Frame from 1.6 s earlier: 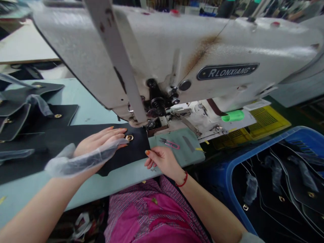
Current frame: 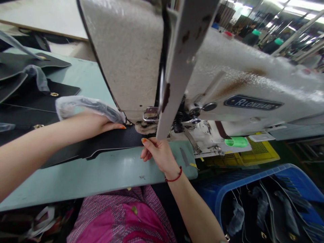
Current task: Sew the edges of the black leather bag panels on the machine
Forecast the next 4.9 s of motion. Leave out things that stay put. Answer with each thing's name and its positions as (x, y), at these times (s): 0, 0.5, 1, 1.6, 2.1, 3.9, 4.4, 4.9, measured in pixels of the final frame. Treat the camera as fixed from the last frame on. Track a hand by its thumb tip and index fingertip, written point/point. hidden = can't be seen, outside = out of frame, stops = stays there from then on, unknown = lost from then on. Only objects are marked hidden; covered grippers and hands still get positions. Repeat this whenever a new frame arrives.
black leather bag panel with plastic-wrapped handle: (99, 142) (107, 131) (103, 137) (104, 135) (102, 133) (112, 176) (140, 173) (136, 187)
right hand: (142, 139)/(143, 153) (142, 133)/(140, 145) (143, 135)/(141, 147) (148, 155)/(146, 160) (148, 161)/(144, 165) (136, 140)/(142, 155) (142, 144)/(147, 152) (142, 172)/(142, 167)

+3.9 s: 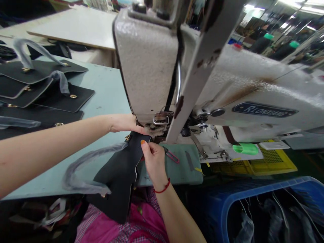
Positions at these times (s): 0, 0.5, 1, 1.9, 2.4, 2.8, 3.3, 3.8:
black leather bag panel with plastic-wrapped handle: (120, 174) (146, 174) (142, 187) (141, 192) (140, 182) (140, 171) (140, 160) (138, 153)
left hand: (146, 120)/(144, 113) (145, 132)/(148, 128) (143, 163)/(143, 158) (145, 163)/(141, 158) (146, 153)/(142, 150) (146, 142)/(143, 137) (146, 134)/(143, 125) (145, 131)/(145, 124)
right hand: (143, 141)/(148, 156) (149, 146)/(153, 153) (148, 172)/(148, 168) (152, 167)/(155, 180) (151, 158)/(155, 170) (151, 146)/(153, 155) (150, 139)/(151, 150) (154, 137)/(154, 150)

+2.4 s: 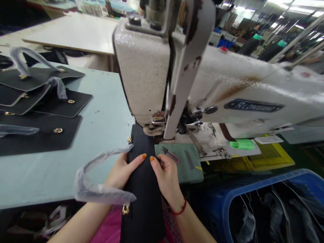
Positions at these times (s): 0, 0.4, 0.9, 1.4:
black leather bag panel with plastic-wrapped handle: (142, 182) (141, 172) (140, 161) (138, 154)
left hand: (146, 154)/(142, 151) (146, 142)/(143, 138) (145, 135)/(142, 127) (145, 132)/(144, 125)
right hand: (151, 158)/(156, 170) (151, 146)/(153, 156) (150, 140)/(151, 150) (153, 138)/(153, 150)

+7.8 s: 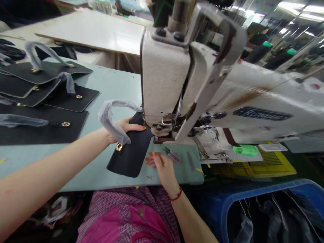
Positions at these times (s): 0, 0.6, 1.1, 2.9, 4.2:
black leather bag panel with plastic-wrapped handle: (134, 142) (141, 147) (143, 145) (142, 138) (145, 143)
left hand: (146, 129)/(148, 122) (145, 136)/(147, 130) unknown
right hand: (154, 152)/(147, 155) (153, 141)/(153, 154) (152, 143)/(156, 157) (153, 143)/(150, 150) (163, 137)/(166, 143)

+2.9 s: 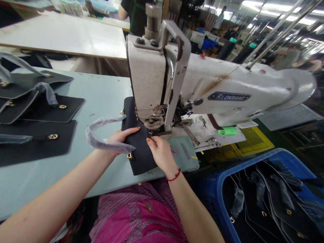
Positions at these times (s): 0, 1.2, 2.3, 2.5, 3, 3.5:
right hand: (148, 139)/(147, 146) (157, 132)/(160, 138) (157, 132)/(158, 136) (157, 132)/(157, 137) (155, 136)/(153, 143) (152, 139)/(152, 148)

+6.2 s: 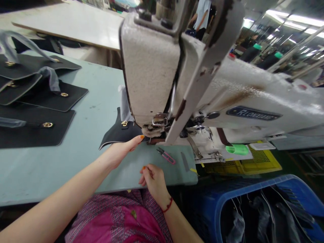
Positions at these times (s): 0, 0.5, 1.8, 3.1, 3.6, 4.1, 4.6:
black leather bag panel with plastic-wrapped handle: (125, 132) (121, 126) (111, 154) (106, 155) (112, 151) (104, 146) (103, 142)
right hand: (143, 167)/(140, 175) (144, 167)/(140, 176) (152, 161)/(146, 162) (146, 138)/(154, 152) (149, 147)/(154, 161) (148, 141)/(153, 157) (149, 157)/(146, 169)

